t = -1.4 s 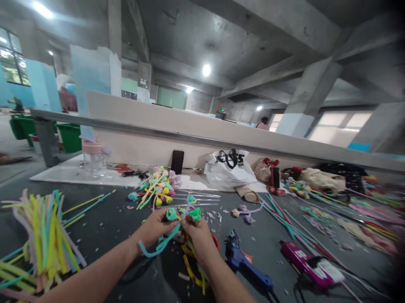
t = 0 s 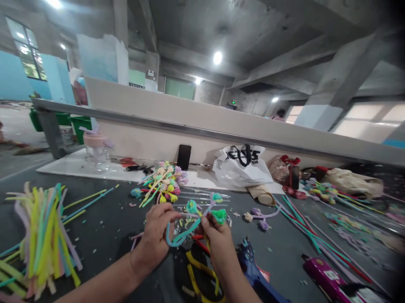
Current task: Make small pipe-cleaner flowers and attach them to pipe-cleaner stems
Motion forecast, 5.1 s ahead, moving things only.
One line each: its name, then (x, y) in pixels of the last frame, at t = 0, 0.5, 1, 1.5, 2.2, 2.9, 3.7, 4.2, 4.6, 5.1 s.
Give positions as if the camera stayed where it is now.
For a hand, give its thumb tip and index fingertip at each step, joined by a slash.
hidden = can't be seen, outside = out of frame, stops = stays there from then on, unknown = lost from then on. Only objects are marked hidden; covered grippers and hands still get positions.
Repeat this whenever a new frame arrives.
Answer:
bunch of green pipe-cleaner flowers with multicolored stems: (199, 221) (191, 222) (188, 226) stops
left hand: (171, 221)/(179, 217) (186, 223)/(187, 215) (187, 226)/(187, 226) (186, 227)/(187, 231) (189, 223)/(183, 227) (190, 221)/(185, 226) (190, 227)/(185, 227) (190, 225)/(184, 227) stops
right hand: (201, 217)/(202, 217) (192, 221)/(193, 224) (189, 224)/(188, 233) (189, 227)/(188, 233) (187, 227)/(190, 234) (184, 227)/(188, 236) (186, 227)/(192, 231) stops

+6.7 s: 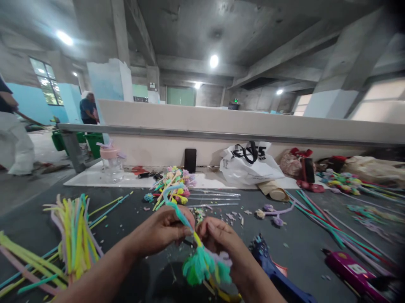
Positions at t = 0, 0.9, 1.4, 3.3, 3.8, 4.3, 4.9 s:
bunch of green pipe-cleaner flowers with multicolored stems: (194, 234) (198, 234) (191, 227) (212, 221) (207, 230) (201, 224) (198, 226)
left hand: (195, 233)/(193, 236) (196, 231)/(194, 238) (195, 232)/(189, 230) (196, 220)/(205, 210) (207, 229)/(208, 230) (206, 221)/(198, 228) (201, 221)/(192, 228)
right hand: (207, 225)/(202, 237) (198, 236)/(203, 245) (201, 231)/(197, 242) (212, 221)/(210, 223) (204, 222)/(203, 230) (206, 227)/(205, 235) (198, 228)/(203, 237)

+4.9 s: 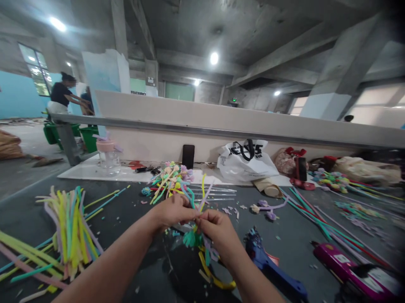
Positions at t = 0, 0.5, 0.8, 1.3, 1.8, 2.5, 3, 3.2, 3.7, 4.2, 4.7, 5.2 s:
bunch of green pipe-cleaner flowers with multicolored stems: (196, 217) (202, 217) (208, 221) (208, 221) (203, 215) (205, 227) (203, 227) (199, 219) (201, 227) (203, 230) (198, 221) (201, 223)
left hand: (200, 213)/(191, 219) (200, 207)/(200, 203) (202, 214)/(206, 211) (207, 215)/(210, 219) (205, 211)/(191, 214) (209, 224)/(204, 225) (204, 224)/(200, 221) (201, 222)/(195, 222) (202, 224)/(200, 224) (203, 228)/(202, 224) (202, 221)/(193, 221) (203, 221)/(200, 223)
right hand: (197, 219)/(201, 228) (202, 217)/(202, 224) (209, 220)/(207, 224) (209, 220)/(206, 222) (206, 216)/(208, 225) (209, 224)/(201, 232) (202, 228)/(204, 232) (203, 227)/(203, 233) (204, 224)/(199, 235) (204, 231)/(204, 233) (201, 225)/(203, 234) (201, 222)/(198, 227)

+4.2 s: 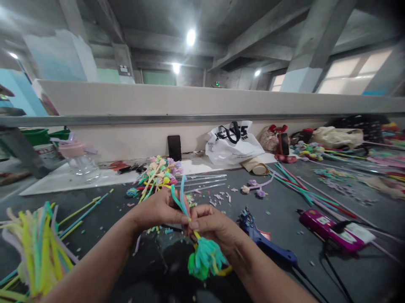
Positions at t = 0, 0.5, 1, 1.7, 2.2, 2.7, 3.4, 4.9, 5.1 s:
bunch of green pipe-cleaner flowers with multicolored stems: (192, 226) (188, 215) (190, 217) (187, 209) (190, 217) (188, 218) (190, 209) (195, 213) (200, 224)
left hand: (191, 224)/(190, 219) (191, 214)/(182, 216) (192, 215)/(189, 217) (187, 214)/(183, 215) (190, 216)/(188, 213) (188, 218)/(187, 217) (191, 208)/(182, 214) (178, 192)/(173, 195) (182, 204)/(191, 199)
right hand: (192, 227)/(193, 228) (192, 218)/(194, 227) (189, 217)/(188, 222) (193, 215)/(191, 221) (190, 216)/(190, 218) (188, 220)/(191, 223) (193, 212)/(193, 218) (192, 212)/(193, 220) (197, 214)/(195, 217)

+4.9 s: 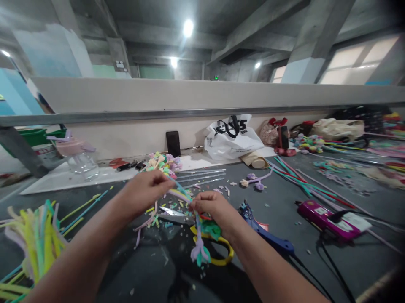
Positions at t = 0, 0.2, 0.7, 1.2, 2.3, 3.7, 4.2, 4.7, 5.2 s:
bunch of green pipe-cleaner flowers with multicolored stems: (193, 206) (199, 217) (194, 195) (200, 195) (202, 194) (204, 210) (200, 196) (199, 193) (198, 197)
left hand: (176, 186)/(171, 190) (180, 197)/(189, 192) (192, 198)/(189, 203) (202, 196)/(196, 205) (194, 190)/(194, 193) (210, 216)/(202, 222) (201, 198)/(203, 204) (197, 205)/(198, 204) (195, 200)/(197, 207)
right hand: (190, 206)/(192, 213) (195, 207)/(193, 211) (202, 192)/(201, 192) (199, 189)/(203, 190) (202, 189)/(203, 192) (202, 199)/(202, 203) (198, 194)/(204, 201) stops

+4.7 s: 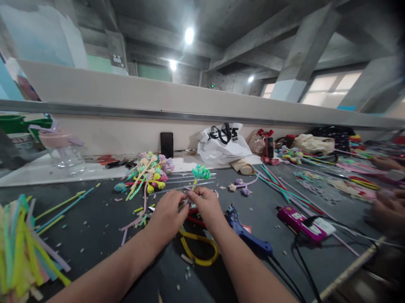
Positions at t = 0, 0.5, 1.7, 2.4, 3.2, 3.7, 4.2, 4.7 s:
bunch of green pipe-cleaner flowers with multicolored stems: (190, 194) (189, 197) (192, 207) (190, 214) (189, 200) (189, 200) (189, 203) (191, 202)
left hand: (187, 205)/(188, 204) (185, 200)/(187, 207) (195, 211)/(191, 216) (192, 217)/(188, 227) (182, 192)/(182, 195) (187, 202)/(189, 203) (191, 204)/(186, 210) (190, 201)/(193, 205)
right hand: (190, 193)/(194, 200) (190, 194)/(193, 200) (193, 198)/(190, 203) (193, 200)/(191, 208) (190, 194)/(196, 199) (189, 196)/(195, 201) (189, 197)/(191, 199) (194, 192)/(195, 196)

